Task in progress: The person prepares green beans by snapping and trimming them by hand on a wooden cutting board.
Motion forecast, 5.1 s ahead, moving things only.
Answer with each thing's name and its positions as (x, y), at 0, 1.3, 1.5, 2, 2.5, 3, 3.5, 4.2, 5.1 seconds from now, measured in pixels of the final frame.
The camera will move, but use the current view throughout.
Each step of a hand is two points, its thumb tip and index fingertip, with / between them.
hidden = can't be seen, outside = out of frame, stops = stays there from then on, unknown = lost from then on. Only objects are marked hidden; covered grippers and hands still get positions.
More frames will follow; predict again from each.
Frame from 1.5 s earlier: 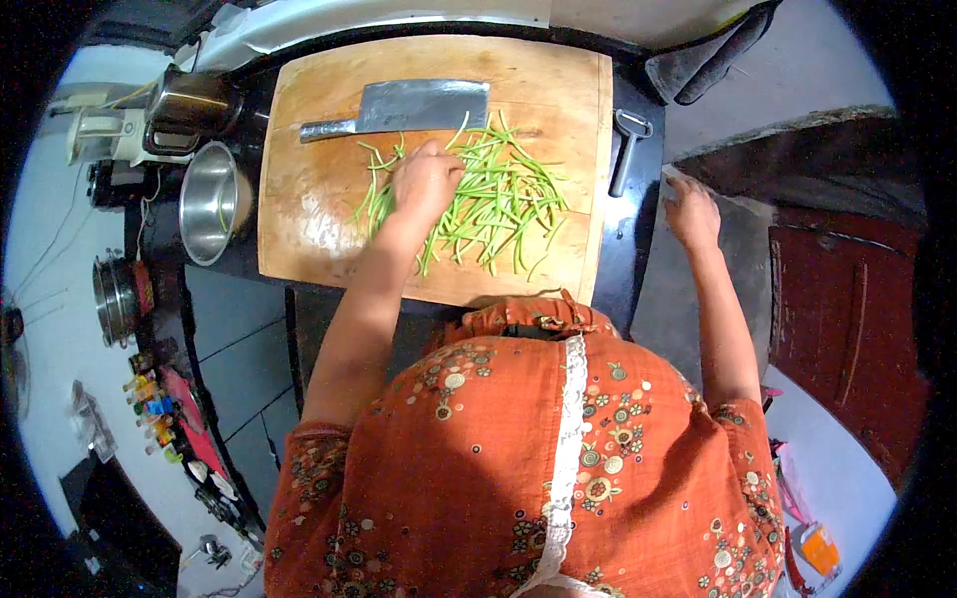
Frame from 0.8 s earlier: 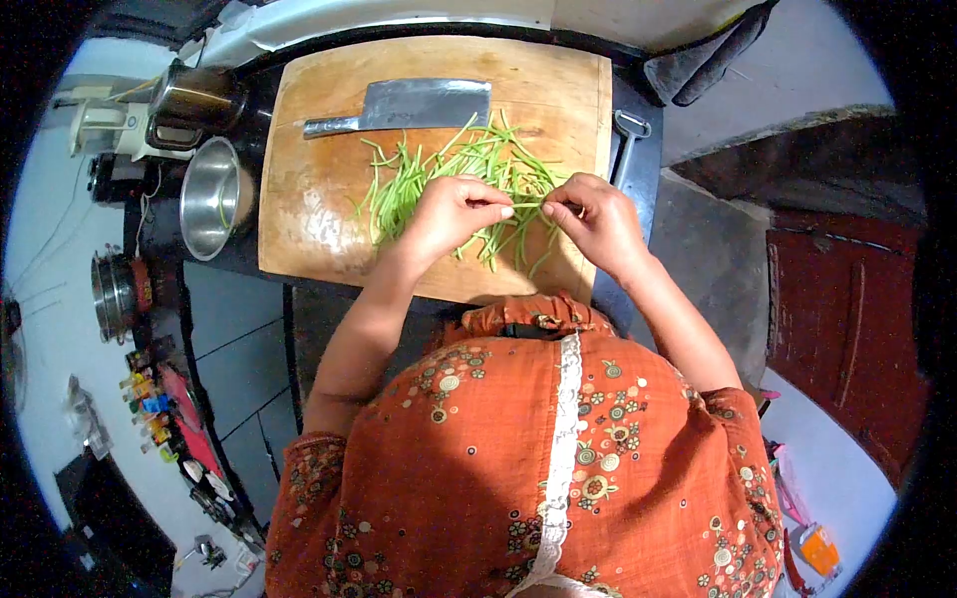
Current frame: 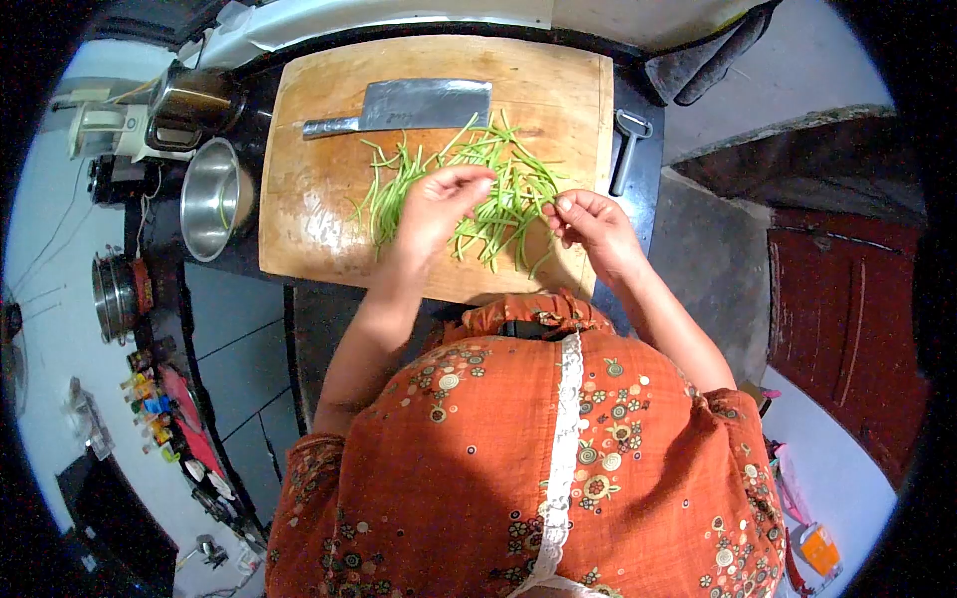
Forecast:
green bean: (519, 196) (493, 189) (455, 143) hidden hidden hidden hidden hidden hidden
green bean: hidden hidden hidden hidden (447, 154) (509, 200) (505, 200) (521, 198) (528, 205)
left hand: (487, 185)/(490, 178) (496, 198)/(492, 183) (457, 150)/(451, 138) (442, 147)/(438, 144) (426, 165)/(423, 160) (490, 211)/(493, 202) (476, 182)/(487, 183) (514, 200)/(517, 187) (520, 212)/(516, 202)
right hand: (560, 200)/(548, 213) (666, 185)/(671, 191) (673, 196)/(680, 196) (686, 213)/(687, 192) (662, 202)/(665, 197) (531, 192)/(532, 193) (542, 215)/(540, 206) (538, 200)/(522, 211) (534, 199)/(534, 208)

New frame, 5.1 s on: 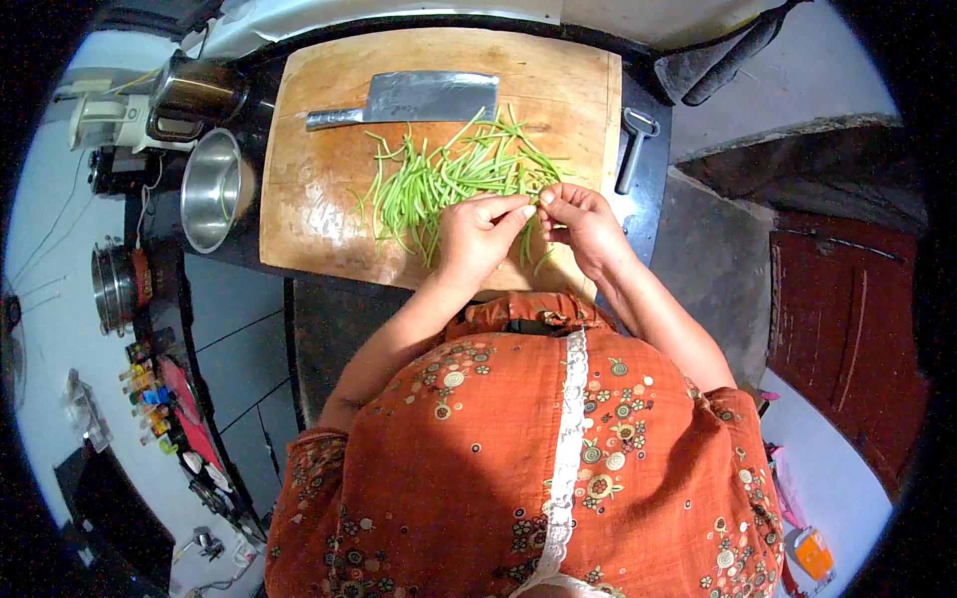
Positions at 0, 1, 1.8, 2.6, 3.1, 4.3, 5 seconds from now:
green bean: hidden (437, 235) (510, 232) (456, 196) (531, 207) (401, 184) hidden
left hand: (527, 209)/(523, 198) (441, 245)/(429, 242) (491, 247)/(489, 239) (440, 181)/(451, 181) (524, 210)/(524, 192) (403, 183)/(396, 175) (452, 138)/(446, 135)
right hand: (542, 196)/(541, 205) (675, 201)/(684, 194) (534, 217)/(533, 215) (567, 208)/(563, 209) (548, 208)/(541, 215) (668, 203)/(673, 190) (673, 214)/(678, 196)

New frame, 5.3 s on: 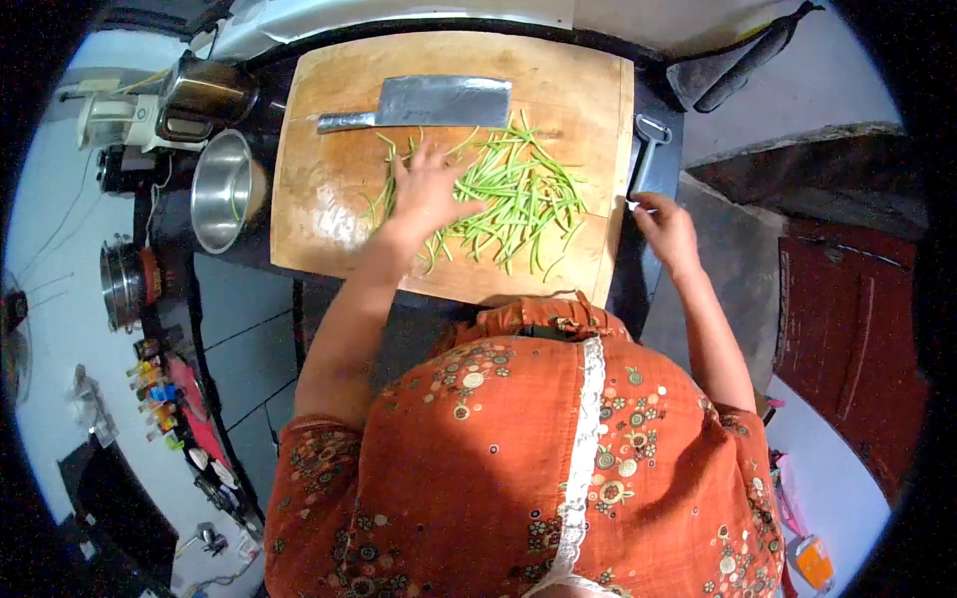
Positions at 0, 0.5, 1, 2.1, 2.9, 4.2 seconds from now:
pile of green beans: (428, 194) (399, 202) (408, 203) (406, 194) stops
green bean: hidden hidden hidden (531, 210) (541, 220) (550, 209)
left hand: (470, 195)/(467, 161) (406, 184)/(412, 159) (400, 174)/(398, 146) (507, 226)/(504, 220) (524, 222)/(520, 216) (546, 204)/(545, 198)
right hand: (638, 209)/(638, 198) (608, 217)/(608, 209) (614, 220)/(615, 211) (562, 206)/(566, 203) (570, 224)/(577, 218) (561, 218)/(555, 222)

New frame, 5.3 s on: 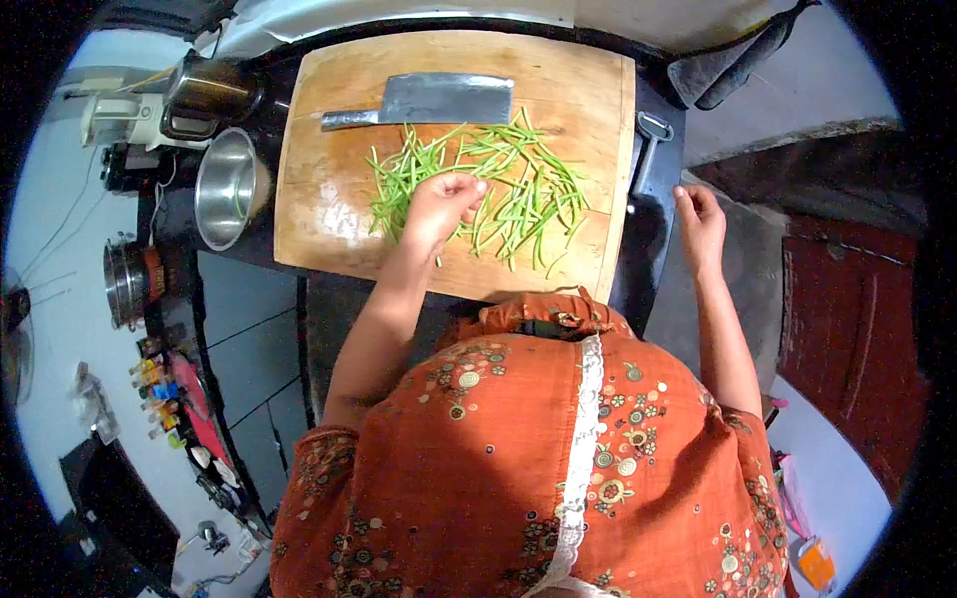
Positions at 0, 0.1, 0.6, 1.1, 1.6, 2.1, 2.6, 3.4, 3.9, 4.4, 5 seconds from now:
green bean: (486, 190) (481, 196) (431, 162) hidden hidden hidden hidden hidden hidden hidden hidden
green bean: hidden hidden hidden hidden (534, 179) (472, 161) (549, 194) (530, 187) (503, 183) hidden hidden
left hand: (485, 185)/(486, 188) (484, 197)/(477, 201) (428, 165)/(426, 158) (434, 169)/(434, 165) (503, 185)/(505, 174) (465, 148)/(476, 144) (535, 195)/(543, 186) (526, 188)/(531, 184) (499, 186)/(493, 175) (460, 191)/(451, 187) (505, 200)/(501, 187)
right hand: (676, 191)/(680, 196) (677, 198)/(691, 200) (678, 228)/(686, 189) (694, 192)/(702, 190) (563, 185)/(569, 174) (601, 194)/(592, 201) (572, 202)/(564, 219) (585, 199)/(585, 203) (698, 200)/(703, 204) (691, 222)/(700, 202) (566, 189)/(568, 184)

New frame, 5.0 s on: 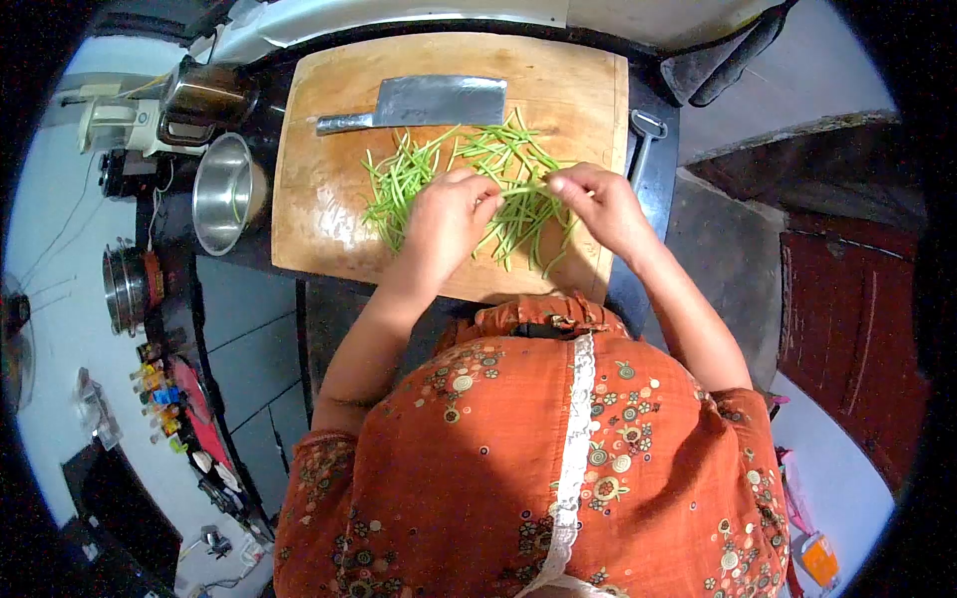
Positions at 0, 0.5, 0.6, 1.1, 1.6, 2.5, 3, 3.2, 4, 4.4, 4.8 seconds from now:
green bean: (522, 190) (524, 203) (520, 197) (538, 194) (545, 201) (456, 157) hidden hidden hidden hidden hidden
green bean: hidden hidden hidden hidden hidden hidden hidden (513, 146) (535, 196) (488, 174) (543, 198)
left hand: (498, 201)/(494, 188) (498, 184)/(505, 182) (476, 175)/(485, 171) (526, 196)/(530, 182) (539, 206)/(538, 194) (461, 165)/(456, 150) (501, 142)/(500, 134) (509, 154)/(508, 145) (511, 179)/(516, 178) (476, 169)/(481, 163) (535, 197)/(535, 184)
right hand: (559, 188)/(561, 184) (549, 217)/(551, 218) (560, 213)/(560, 217) (558, 200)/(545, 215) (551, 202)/(555, 200) (686, 205)/(697, 197) (685, 199)/(693, 193) (644, 177)/(649, 171) (560, 210)/(568, 207) (574, 203)/(565, 208) (556, 206)/(547, 203)

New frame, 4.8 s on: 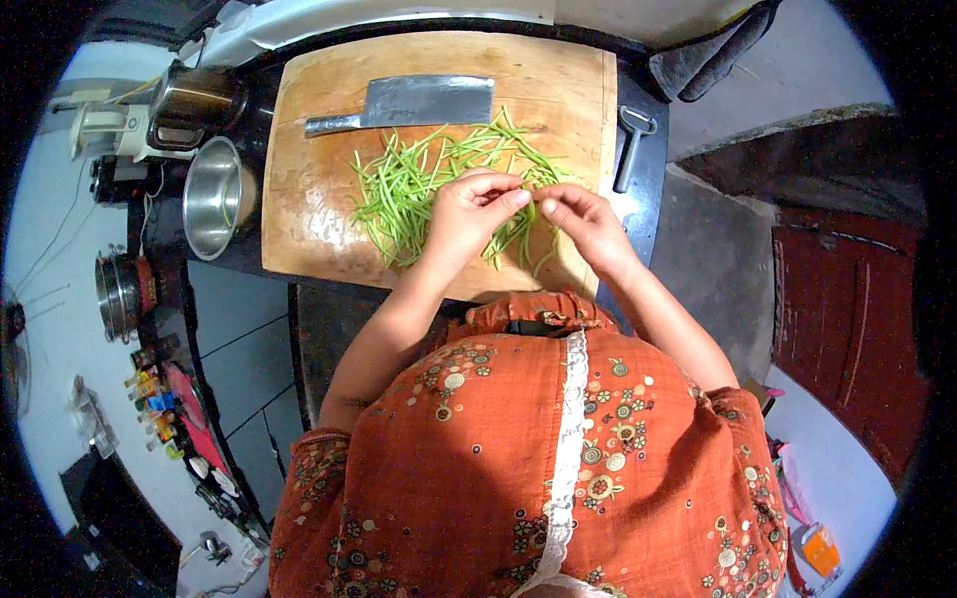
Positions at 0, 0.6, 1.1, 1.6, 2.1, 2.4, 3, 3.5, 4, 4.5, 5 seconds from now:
green bean: (531, 196) (505, 183) hidden hidden hidden hidden hidden hidden hidden hidden hidden
green bean: hidden hidden hidden (516, 222) (524, 214) (520, 207) (455, 184) (534, 196) (517, 196) (461, 186) hidden
left hand: (523, 195)/(522, 181) (502, 182)/(497, 173) (484, 188)/(479, 175) (512, 229)/(506, 225) (504, 225)/(503, 217) (500, 210)/(502, 206) (458, 181)/(454, 172) (524, 202)/(523, 191) (513, 198)/(512, 191) (460, 187)/(444, 177) (490, 214)/(486, 208)
right hand: (544, 204)/(535, 201) (570, 194)/(570, 198) (677, 194)/(685, 190) (658, 190)/(665, 190) (549, 212)/(554, 202) (546, 213)/(554, 206) (575, 201)/(570, 206) (547, 197)/(543, 188) (573, 203)/(573, 206) (667, 195)/(676, 196) (679, 210)/(686, 186)

